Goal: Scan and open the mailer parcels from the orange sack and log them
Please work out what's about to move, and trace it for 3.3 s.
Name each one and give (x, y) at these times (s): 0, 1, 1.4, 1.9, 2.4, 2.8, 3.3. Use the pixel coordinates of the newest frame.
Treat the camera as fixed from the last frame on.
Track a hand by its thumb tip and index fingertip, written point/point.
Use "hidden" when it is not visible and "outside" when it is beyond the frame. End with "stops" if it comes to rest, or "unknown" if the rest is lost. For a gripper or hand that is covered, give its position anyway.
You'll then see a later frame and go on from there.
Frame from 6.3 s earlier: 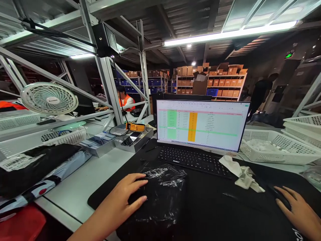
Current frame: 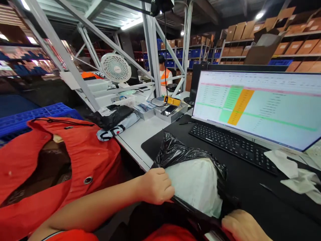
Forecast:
black plastic mailer bag: (188, 181) (196, 166) stops
white plastic bag: (195, 184) (201, 165) (210, 175) (208, 181) (209, 184) (205, 179) (197, 152)
left hand: (177, 199)/(164, 193) (189, 179)/(193, 173) (194, 197)/(185, 200) (193, 220)/(183, 206) (194, 168)/(191, 162) (187, 154)/(187, 155) (162, 128)/(161, 132)

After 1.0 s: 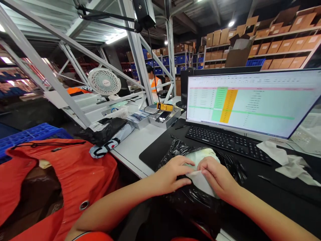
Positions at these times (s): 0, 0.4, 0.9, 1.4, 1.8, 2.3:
white plastic bag: (202, 167) (211, 176) (211, 182) (212, 184) (208, 180) (196, 154)
left hand: (192, 183)/(195, 177) (199, 201)/(192, 205) (202, 225)/(191, 213) (195, 171)/(191, 165) (187, 158)/(187, 159) (159, 136)/(159, 141)
right hand: (203, 171)/(201, 176) (208, 195)/(206, 204) (200, 211)/(205, 219) unknown

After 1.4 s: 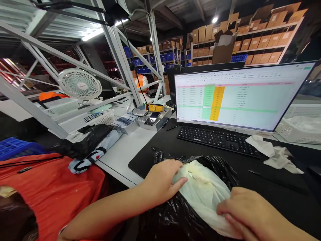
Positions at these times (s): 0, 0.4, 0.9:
white plastic bag: (206, 192) (201, 187) (187, 162)
left hand: (187, 180)/(183, 173) (178, 165)/(178, 166) (144, 146)/(145, 150)

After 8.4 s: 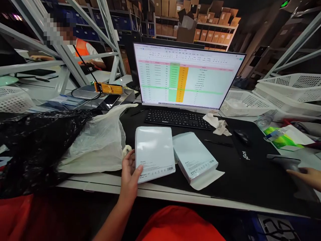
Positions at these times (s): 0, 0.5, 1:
left hand: (141, 163)/(134, 150) (141, 170)/(132, 156) (141, 170)/(131, 156)

